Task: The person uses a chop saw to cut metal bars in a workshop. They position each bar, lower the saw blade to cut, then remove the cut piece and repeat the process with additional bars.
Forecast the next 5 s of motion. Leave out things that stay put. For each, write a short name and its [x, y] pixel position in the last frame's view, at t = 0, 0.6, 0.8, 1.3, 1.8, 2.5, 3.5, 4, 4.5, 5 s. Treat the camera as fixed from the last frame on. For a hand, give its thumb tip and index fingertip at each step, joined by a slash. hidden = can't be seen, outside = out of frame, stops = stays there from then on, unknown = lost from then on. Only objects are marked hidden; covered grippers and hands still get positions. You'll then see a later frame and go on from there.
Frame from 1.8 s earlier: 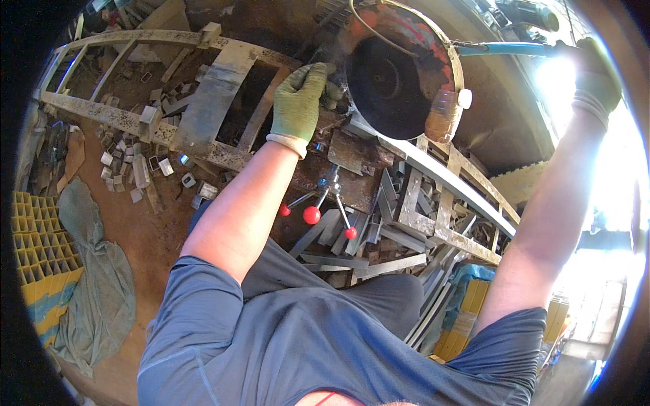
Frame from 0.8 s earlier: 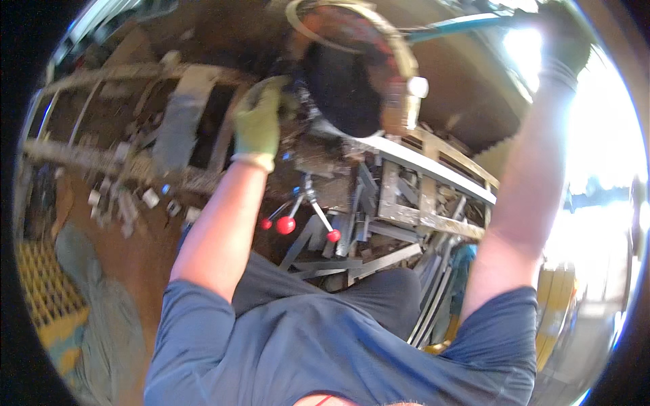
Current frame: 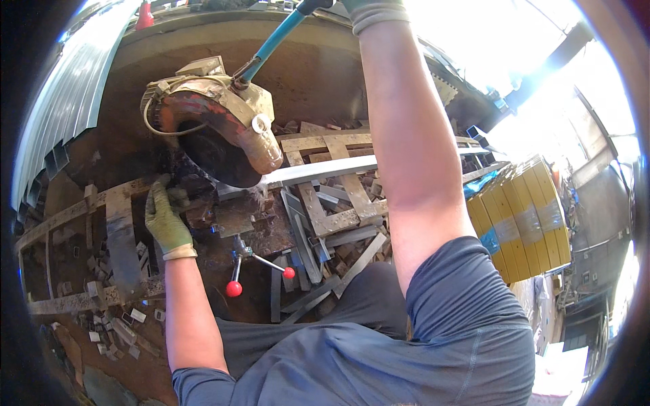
chop saw head with blue lever: [215, 124] [213, 122] [209, 120] [212, 121] [212, 122] [215, 131] [222, 141] [217, 138] [214, 139] [230, 143]
right hand: outside outside outside outside outside outside [423, 18]/[414, 20] [437, 39]/[427, 27] [439, 38]/[427, 28] [409, 34]/[408, 29]

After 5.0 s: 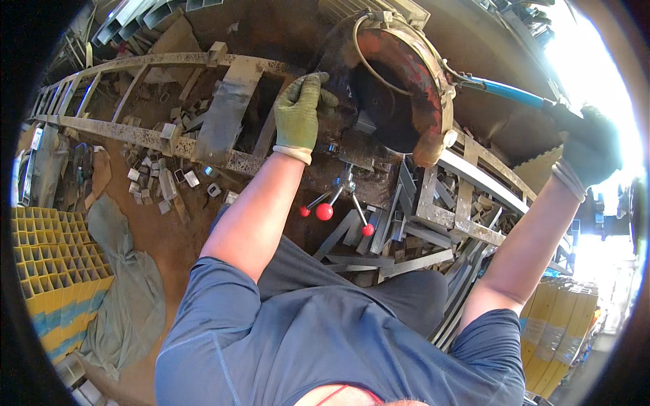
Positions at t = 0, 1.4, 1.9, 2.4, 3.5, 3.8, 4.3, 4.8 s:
chop saw head with blue lever: [400, 85] hidden hidden [406, 48] stops
steel handle rod with red knob: [361, 215] [361, 215] [361, 215] [361, 215] [361, 215] [361, 215] [356, 211] [344, 211]
small square tube offcut: [365, 123] [365, 123] [365, 123] [365, 123] [461, 185] [492, 203] hidden hidden
left hand: [314, 79]/[325, 78] [301, 71]/[315, 70] [301, 67]/[314, 68] [301, 63]/[316, 64] [312, 79]/[322, 79] [332, 109]/[340, 107] [347, 204]/[324, 193] [311, 190]/[294, 188]

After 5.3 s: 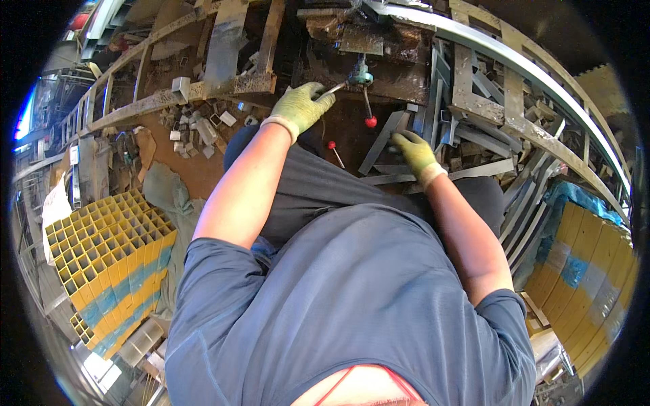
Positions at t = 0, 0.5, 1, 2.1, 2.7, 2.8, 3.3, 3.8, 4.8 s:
steel handle rod with red knob: [336, 154] [336, 156] [332, 167] [412, 146] [422, 154] [418, 153] [425, 132] [434, 126] [410, 108]
left hand: [329, 96]/[316, 92] [321, 159]/[320, 159] [328, 161]/[326, 161] [403, 165]/[404, 161] [423, 131]/[417, 123] [420, 122]/[415, 122] [405, 97]/[409, 107] [404, 89]/[414, 96] [402, 98]/[408, 111]
right hand: [392, 136]/[392, 133] [391, 149]/[400, 149] [384, 158]/[385, 161] [435, 155]/[438, 139] [423, 153]/[422, 147] [418, 152]/[417, 147] [429, 140]/[425, 134] [451, 137]/[432, 138] [412, 118]/[412, 119]

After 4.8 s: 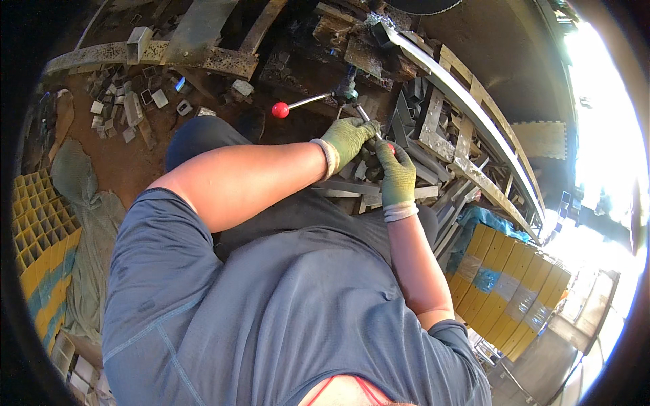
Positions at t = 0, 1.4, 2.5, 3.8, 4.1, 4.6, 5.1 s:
steel handle rod with red knob: [378, 134] [375, 133] [381, 129] [375, 129] [368, 126] [365, 127] [353, 112]
left hand: [379, 125]/[380, 137] [377, 117]/[376, 126] [377, 115]/[379, 123] [372, 118]/[372, 138] [377, 121]/[368, 141] [381, 111]/[357, 115] [348, 73]/[331, 68]
right hand: [381, 145]/[377, 144] [388, 139]/[380, 145] [393, 132]/[378, 143] [377, 139]/[383, 140] [376, 137]/[379, 136] [358, 129]/[363, 132] [351, 138]/[352, 140]

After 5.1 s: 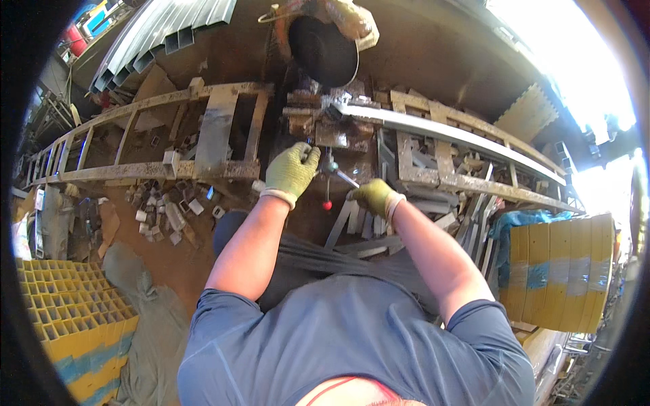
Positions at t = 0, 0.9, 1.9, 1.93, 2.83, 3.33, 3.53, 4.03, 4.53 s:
long square metal tube: [462, 137] [462, 137] [443, 130] [444, 129] [459, 132] [459, 132] [459, 132] [457, 127] [442, 134]
vise handwheel with red-knobbed spokes: [328, 166] [311, 169] [345, 183] [345, 183] [319, 169] [319, 166] [325, 166] stops
steel handle rod with red knob: [348, 180] [309, 184] hidden hidden [318, 179] [303, 179] hidden hidden hidden
left hand: [317, 153]/[307, 154] [299, 190]/[290, 195] [395, 127]/[390, 108] [397, 125]/[393, 106] [330, 181]/[315, 182] [307, 184]/[291, 180] [336, 159]/[332, 142] [397, 122]/[388, 106] [412, 126]/[395, 121]
right hand: [348, 200]/[350, 201] [402, 168]/[384, 171] [438, 141]/[423, 133] [438, 140]/[424, 132] [334, 189]/[334, 200] [369, 159]/[360, 165] [422, 139]/[411, 139] [437, 135]/[425, 127] [463, 139]/[447, 125]

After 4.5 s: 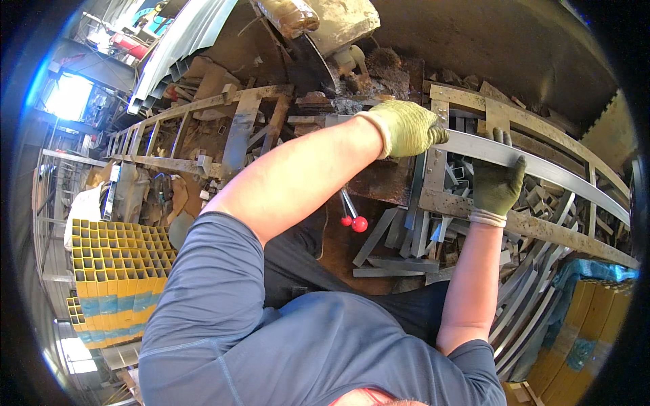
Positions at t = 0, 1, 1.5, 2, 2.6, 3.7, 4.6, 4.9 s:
long square metal tube: [487, 150] [427, 131] [377, 109] [347, 114] [299, 113] [293, 112] [337, 114] [350, 113]
vise handwheel with red-knobbed spokes: [344, 197] [344, 197] [344, 197] [344, 197] [344, 197] [344, 197] [307, 177] [304, 180]
left hand: [444, 136]/[427, 127] [295, 135]/[301, 109] [227, 117]/[237, 101] [276, 124]/[277, 105] [226, 129]/[230, 112] [258, 124]/[264, 104] [296, 124]/[304, 100] [297, 123]/[304, 100]
right hand: [524, 160]/[505, 135] [485, 149]/[501, 133] [470, 138]/[480, 118] [480, 145]/[484, 129] [506, 152]/[513, 132] [452, 138]/[451, 115] [361, 226]/[373, 216] [360, 212]/[373, 215]

